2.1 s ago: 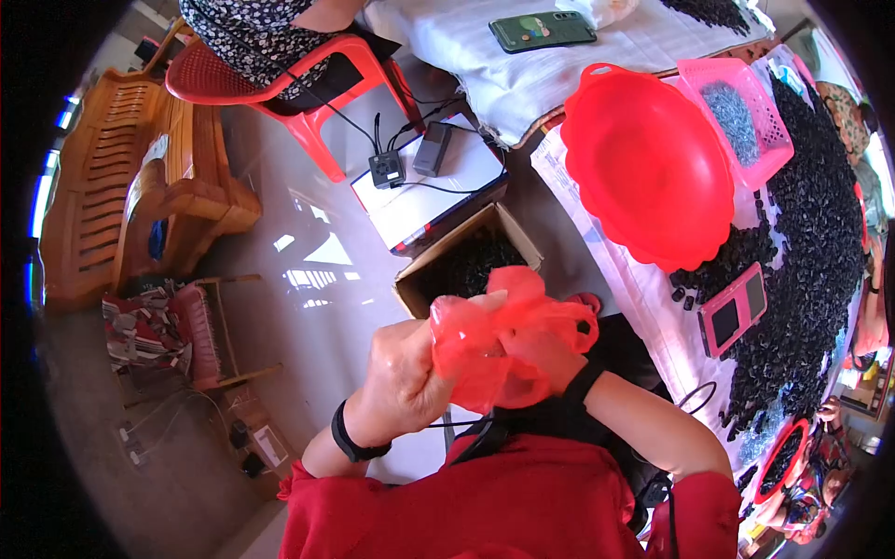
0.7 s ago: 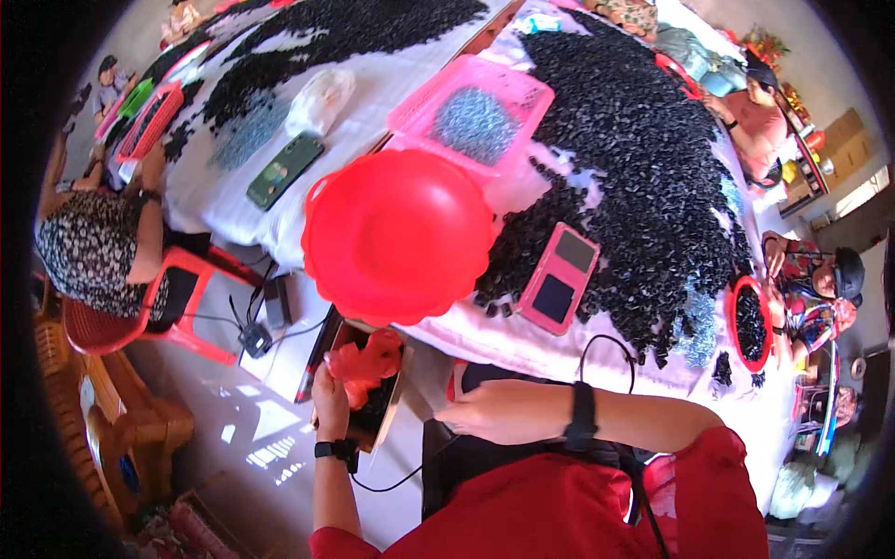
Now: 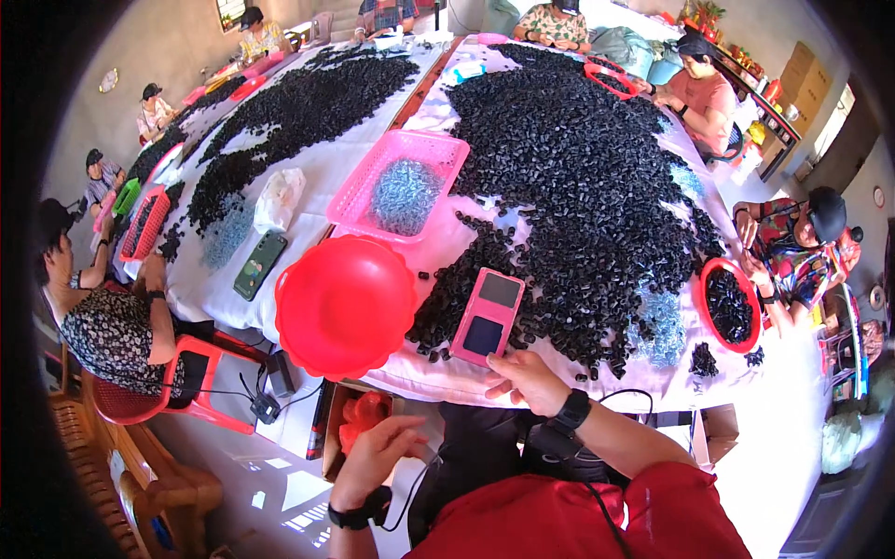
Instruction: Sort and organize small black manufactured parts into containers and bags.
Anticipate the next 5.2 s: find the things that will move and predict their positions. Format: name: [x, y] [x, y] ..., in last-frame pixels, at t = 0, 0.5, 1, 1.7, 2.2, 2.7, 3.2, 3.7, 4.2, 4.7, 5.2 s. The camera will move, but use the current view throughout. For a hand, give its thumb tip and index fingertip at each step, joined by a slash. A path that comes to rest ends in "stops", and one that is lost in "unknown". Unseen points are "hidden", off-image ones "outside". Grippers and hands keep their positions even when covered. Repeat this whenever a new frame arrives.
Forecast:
pink phone pouch: [488, 317] [484, 317] [479, 375] [344, 442] [361, 447] hidden hidden hidden hidden hidden hidden
left hand: [410, 435]/[419, 422] [456, 381]/[446, 369] [462, 420]/[465, 399] [344, 455]/[348, 453] [382, 435]/[379, 433] [384, 421]/[375, 419] [400, 427]/[393, 423] [427, 390]/[429, 389] [395, 423]/[391, 418] [558, 394]/[560, 381] [575, 389]/[576, 377]
right hand: [491, 356]/[490, 367] [490, 355]/[487, 364] [513, 432]/[510, 431] [620, 323]/[604, 324] [662, 342]/[649, 345] [660, 343]/[643, 346] [662, 365]/[649, 366] [604, 411]/[597, 407] [574, 415]/[571, 402] [589, 411]/[586, 400] [614, 384]/[628, 363]

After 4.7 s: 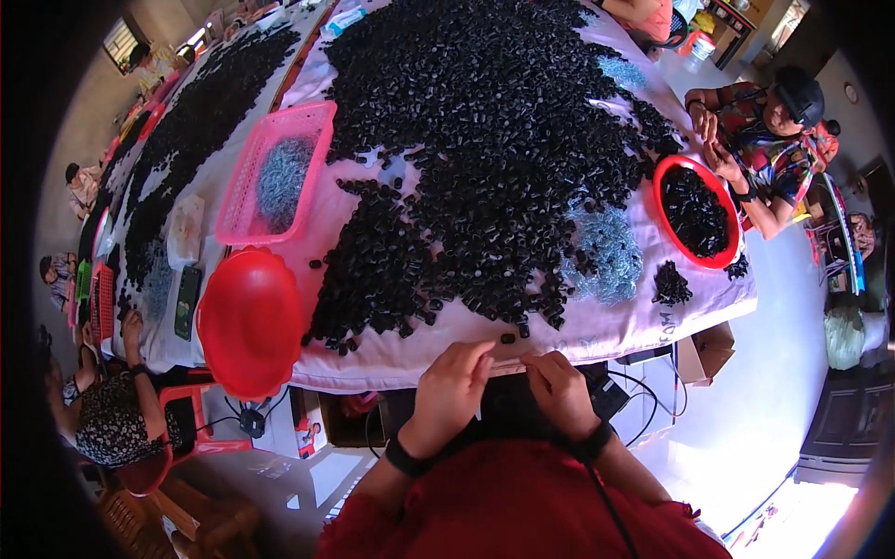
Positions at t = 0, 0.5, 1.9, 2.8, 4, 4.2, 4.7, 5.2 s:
small black plastic clip piece: hidden hidden [480, 346] [530, 346] [530, 333] [525, 332] [525, 335] [519, 347]
left hand: [485, 365]/[485, 348] [512, 348]/[510, 335] [469, 345]/[484, 331] [526, 340]/[530, 341] [521, 325]/[529, 327] [516, 321]/[525, 329] [517, 323]/[526, 333] [504, 331]/[524, 342]
right hand: [533, 372]/[527, 360] [560, 334]/[574, 306] [536, 342]/[531, 315] [580, 334]/[585, 289] [578, 357]/[572, 327] [576, 343]/[576, 326] [563, 318]/[566, 316] [568, 335]/[573, 332]

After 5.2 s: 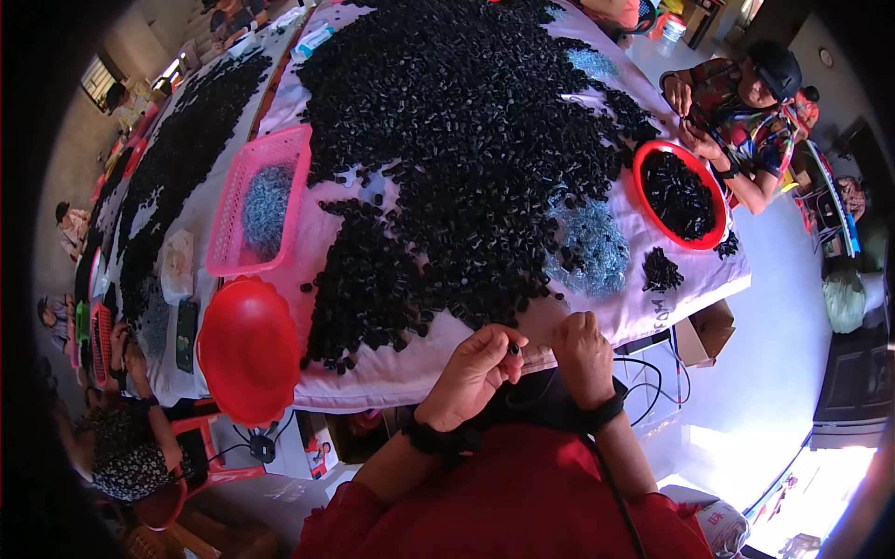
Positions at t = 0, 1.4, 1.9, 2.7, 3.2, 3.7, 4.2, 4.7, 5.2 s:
small black plastic clip piece: [513, 348] [529, 355] [532, 359] [528, 359] [525, 360] [525, 362] [506, 382] [485, 392] [493, 408]
small metal spring: hidden [552, 347] [540, 358] [535, 357] hidden hidden hidden hidden hidden
left hand: [497, 334]/[518, 343] [528, 367]/[520, 333] [519, 355]/[532, 352] [514, 355]/[528, 354] [513, 354]/[528, 355] [512, 356]/[528, 358] [496, 381]/[508, 376] [478, 394]/[490, 388] [485, 410]/[496, 404]
right hand: [563, 332]/[567, 329] [561, 345]/[555, 336] [543, 362]/[542, 349] [539, 364]/[537, 350] [542, 370]/[532, 350] [544, 370]/[531, 353] [531, 376]/[516, 358] [495, 321]/[471, 290] [520, 300]/[502, 280]

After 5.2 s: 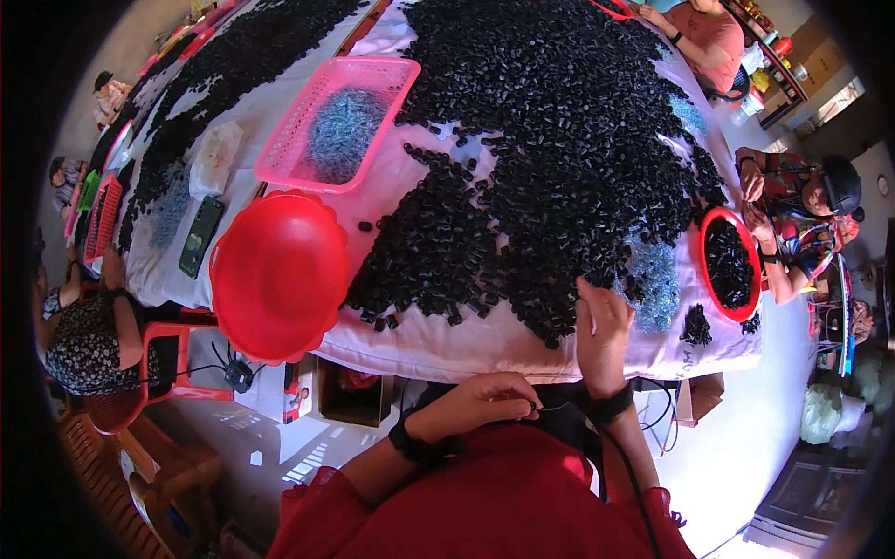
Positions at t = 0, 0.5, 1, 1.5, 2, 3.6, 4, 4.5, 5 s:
small black plastic clip piece: [534, 409] hidden hidden hidden [538, 374] [589, 373] [588, 373] [586, 373] [599, 375]
small black plastic clip piece: hidden hidden hidden hidden [587, 326] [605, 368] [602, 369] [598, 370] [607, 373]
left hand: [526, 409]/[537, 407] [527, 416]/[534, 420] [527, 419]/[532, 422] [524, 414]/[530, 417] [532, 372]/[542, 373] [582, 372]/[589, 365] [581, 372]/[586, 366] [580, 372]/[584, 365] [591, 377]/[593, 373]
right hand: [583, 312]/[575, 288] [559, 329]/[554, 318] [540, 329]/[544, 323] [512, 326]/[523, 321] [594, 322]/[578, 327] [606, 365]/[607, 361] [604, 367]/[607, 363] [602, 368]/[608, 362] [606, 382]/[615, 365]

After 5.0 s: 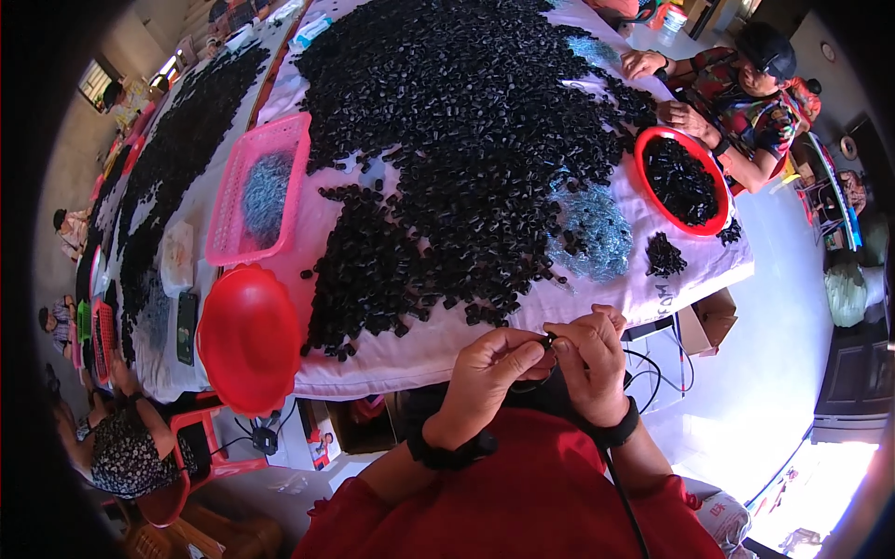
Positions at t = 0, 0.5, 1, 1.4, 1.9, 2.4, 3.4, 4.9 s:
small black plastic clip piece: [544, 342] [552, 343] [541, 355] [528, 352] [501, 348] [493, 348] [502, 362] [501, 354]
small black plastic clip piece: [550, 338] [557, 339] [548, 347] [533, 349] [508, 341] [498, 338] [508, 364] [512, 369]
left hand: [533, 347]/[540, 341] [539, 347]/[548, 345] [531, 348]/[542, 352] [515, 346]/[524, 343] [490, 347]/[503, 347] [480, 346]/[494, 346] [492, 356]/[503, 364] [492, 356]/[501, 356]
right hand: [555, 347]/[553, 328] [543, 363]/[561, 334] [540, 369]/[551, 337] [520, 364]/[530, 334] [502, 353]/[514, 324] [490, 355]/[501, 326] [499, 369]/[506, 350] [501, 370]/[506, 343]

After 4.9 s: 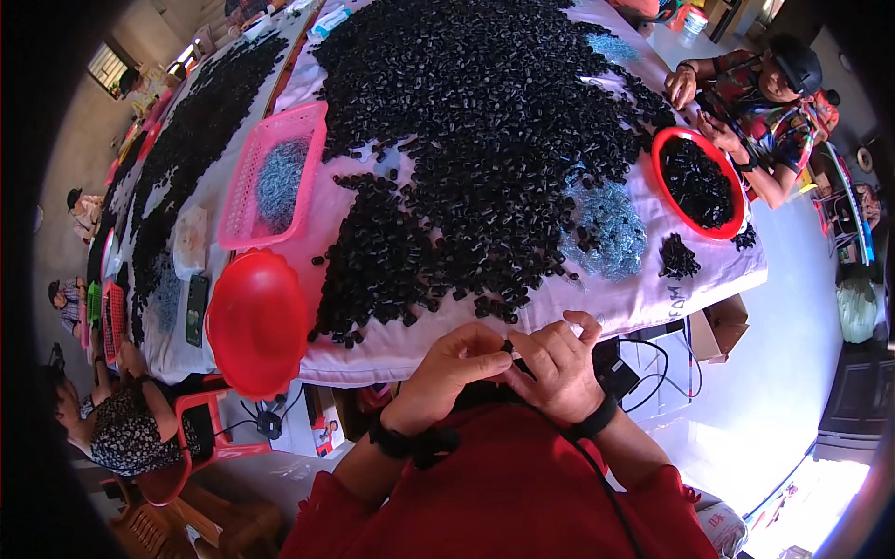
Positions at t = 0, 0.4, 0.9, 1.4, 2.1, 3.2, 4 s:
small black plastic clip piece: [519, 363] [516, 352] [514, 355] [513, 360] [517, 360] hidden [512, 344]

